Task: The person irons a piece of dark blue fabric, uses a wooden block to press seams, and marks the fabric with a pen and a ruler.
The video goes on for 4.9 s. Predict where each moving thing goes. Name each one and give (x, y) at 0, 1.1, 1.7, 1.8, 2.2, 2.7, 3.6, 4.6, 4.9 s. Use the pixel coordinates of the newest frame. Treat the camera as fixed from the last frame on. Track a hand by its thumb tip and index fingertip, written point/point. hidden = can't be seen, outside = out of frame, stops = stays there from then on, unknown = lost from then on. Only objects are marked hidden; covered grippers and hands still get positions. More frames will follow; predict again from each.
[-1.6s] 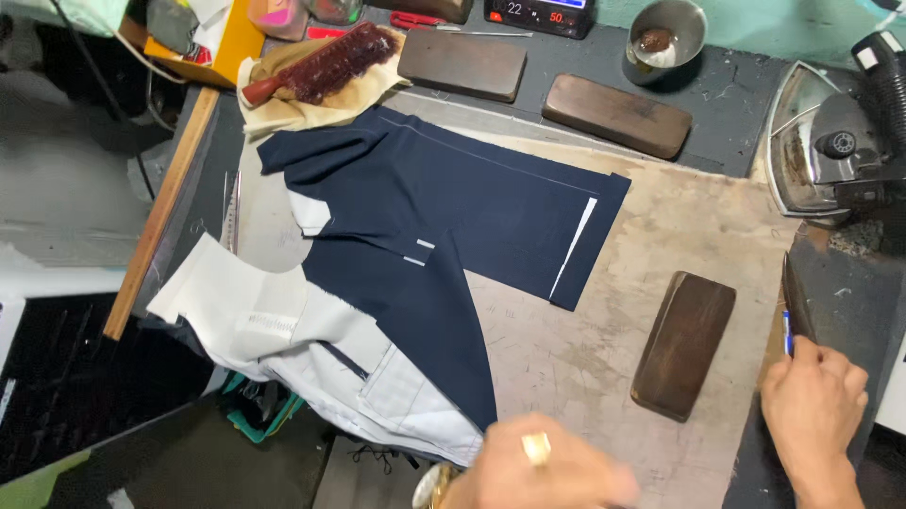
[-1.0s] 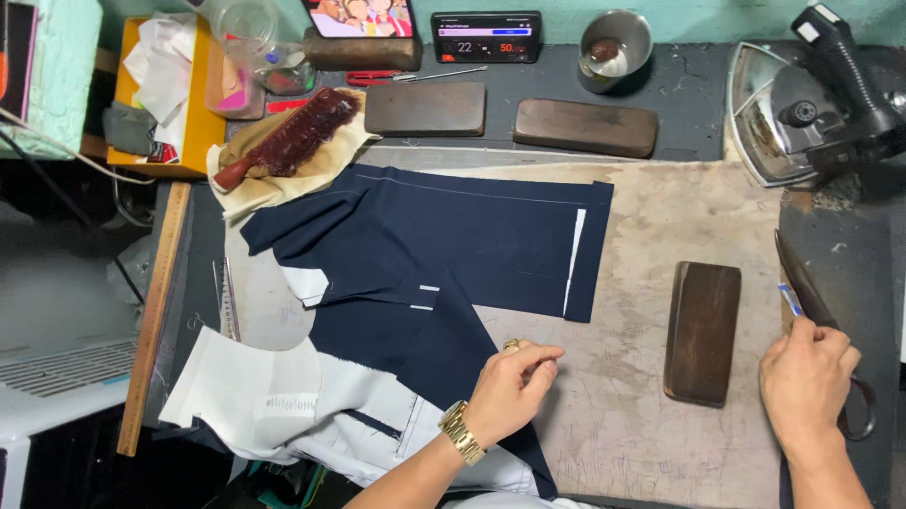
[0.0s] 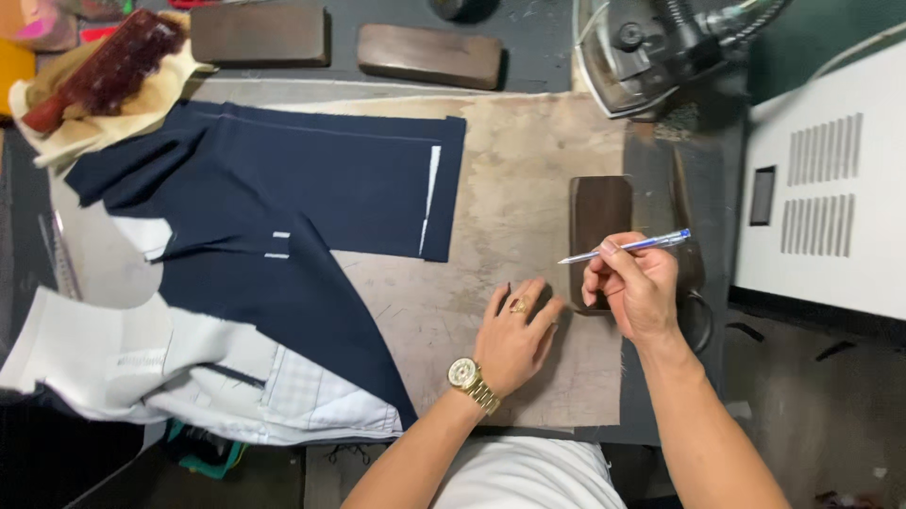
blue and clear pen: (626, 247) (466, 289) (564, 258) (538, 273) (489, 282) stops
dark blue fabric garment with white interfacing: (255, 247) (271, 243) (280, 246) stops
left hand: (552, 326)/(562, 296) (430, 302)/(423, 283) (444, 268)/(440, 239) (445, 268)/(439, 234) stops
right hand: (601, 242)/(598, 246) (451, 281)/(445, 281) (531, 244)/(529, 239) (508, 258)/(507, 249) (463, 269)/(463, 272) stops

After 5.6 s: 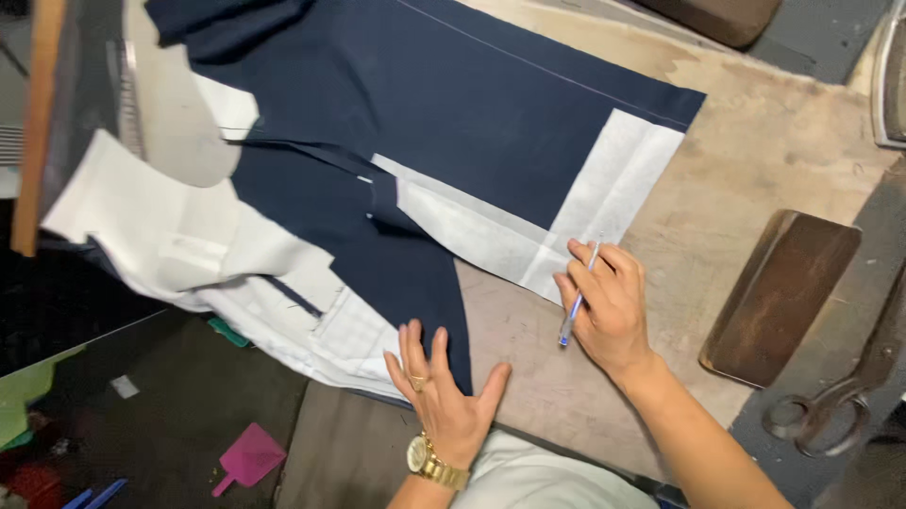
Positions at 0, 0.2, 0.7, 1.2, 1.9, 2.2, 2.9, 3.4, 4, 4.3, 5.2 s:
blue and clear pen: (579, 294) (570, 295) (566, 303) (574, 309) (572, 316) (575, 319) (584, 308) stops
dark blue fabric garment with white interfacing: (361, 191) (353, 200) (473, 123) stops
clear plastic ruler: (127, 102) (127, 102) (133, 90) (163, 108) (574, 243) (588, 251) (604, 246) stops
left hand: (504, 355)/(450, 328) (396, 359)/(395, 350) (154, 121)/(124, 123) outside (520, 279)/(578, 255) (530, 281)/(602, 244) (545, 286)/(616, 238) (553, 272)/(615, 240) (555, 267)/(615, 244) stops
right hand: (563, 268)/(571, 268) (561, 276)/(560, 271) (568, 286)/(563, 284) (570, 283)/(581, 282) (572, 299)/(574, 286) (567, 298)/(587, 291) (564, 283)/(596, 282) stops

